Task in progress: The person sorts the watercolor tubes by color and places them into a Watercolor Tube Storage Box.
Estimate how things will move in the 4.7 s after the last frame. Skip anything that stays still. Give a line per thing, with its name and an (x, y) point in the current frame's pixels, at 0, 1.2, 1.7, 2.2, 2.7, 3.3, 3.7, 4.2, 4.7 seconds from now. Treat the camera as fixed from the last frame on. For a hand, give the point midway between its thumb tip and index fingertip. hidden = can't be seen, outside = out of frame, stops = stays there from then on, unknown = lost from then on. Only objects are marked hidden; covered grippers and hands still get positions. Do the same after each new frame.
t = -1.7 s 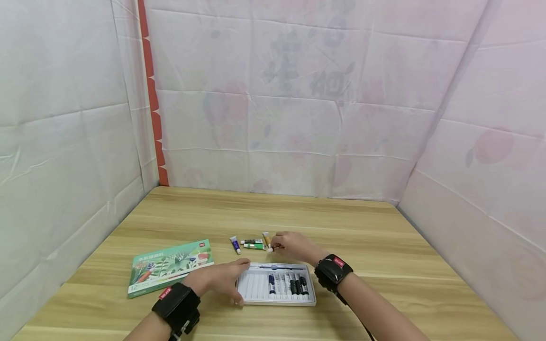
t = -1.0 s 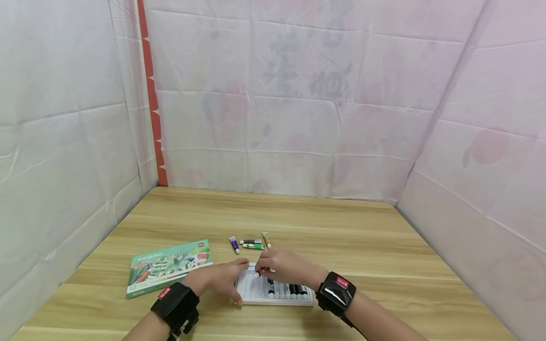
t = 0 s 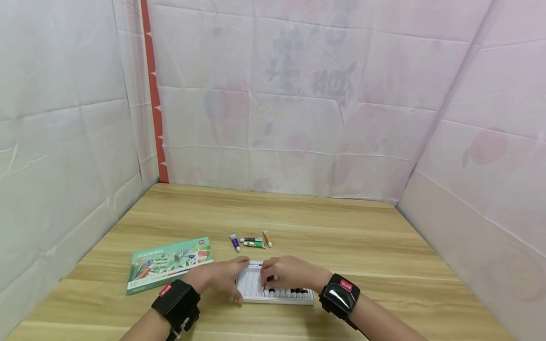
ochre yellow paint tube: (267, 239) (270, 242) (277, 247) (266, 258) (254, 273) (260, 282) stops
right hand: (270, 292) (277, 249) (284, 253) (270, 264) (259, 280) (266, 290) (267, 292) (262, 250) (271, 250)

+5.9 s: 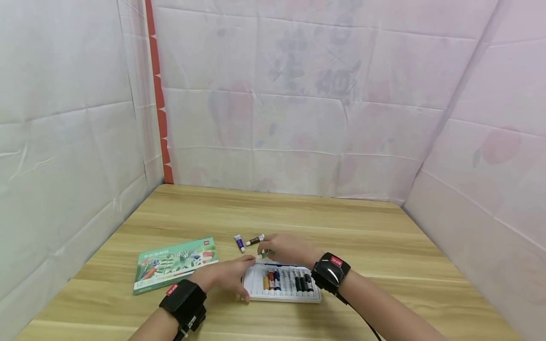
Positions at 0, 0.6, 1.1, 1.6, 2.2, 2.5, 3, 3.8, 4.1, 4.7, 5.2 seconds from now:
green paint tube: (266, 254) (254, 277) (258, 285) (260, 284) stops
dark brown paint tube: (255, 241) (255, 241) (255, 241) (255, 241) (255, 241) (255, 242) (259, 243) (264, 257) (256, 276) (255, 282) (255, 281)
right hand: (270, 261) (260, 283) (265, 291) (266, 293) (264, 244) (260, 246) (264, 248) (268, 265) (260, 284) (261, 290) (263, 268)

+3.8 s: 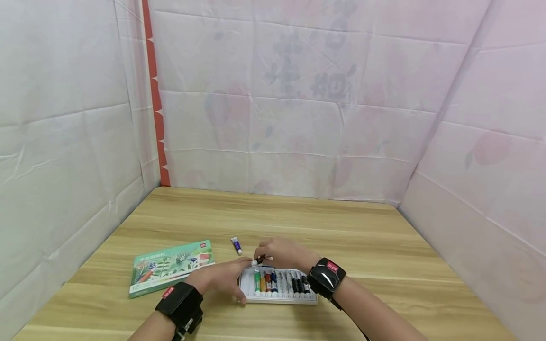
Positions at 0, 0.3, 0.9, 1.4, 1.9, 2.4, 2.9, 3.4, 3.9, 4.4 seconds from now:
dark brown paint tube: (261, 259) (252, 278) (252, 284) (252, 283) (252, 283) (252, 283) (252, 283) hidden hidden hidden
purple paint tube: (236, 245) (236, 245) (236, 245) (236, 245) (245, 248) (271, 247) (257, 264) (247, 283) stops
right hand: (265, 267) (256, 286) (258, 292) (260, 270) (248, 257) (277, 251) (259, 272) (251, 290) (253, 294) (254, 295)

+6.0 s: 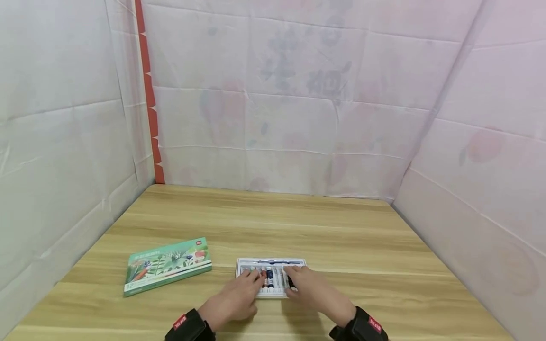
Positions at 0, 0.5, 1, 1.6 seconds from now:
right hand: (292, 286) (287, 295) stops

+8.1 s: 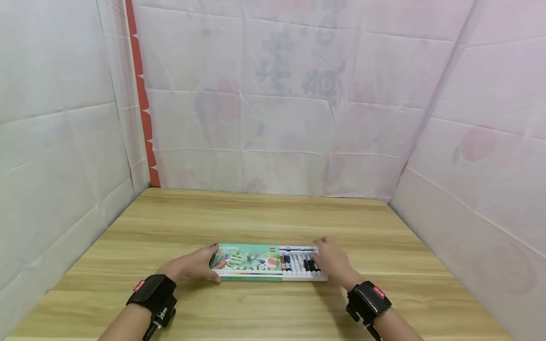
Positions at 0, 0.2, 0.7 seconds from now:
right hand: (322, 253) (333, 263) unknown

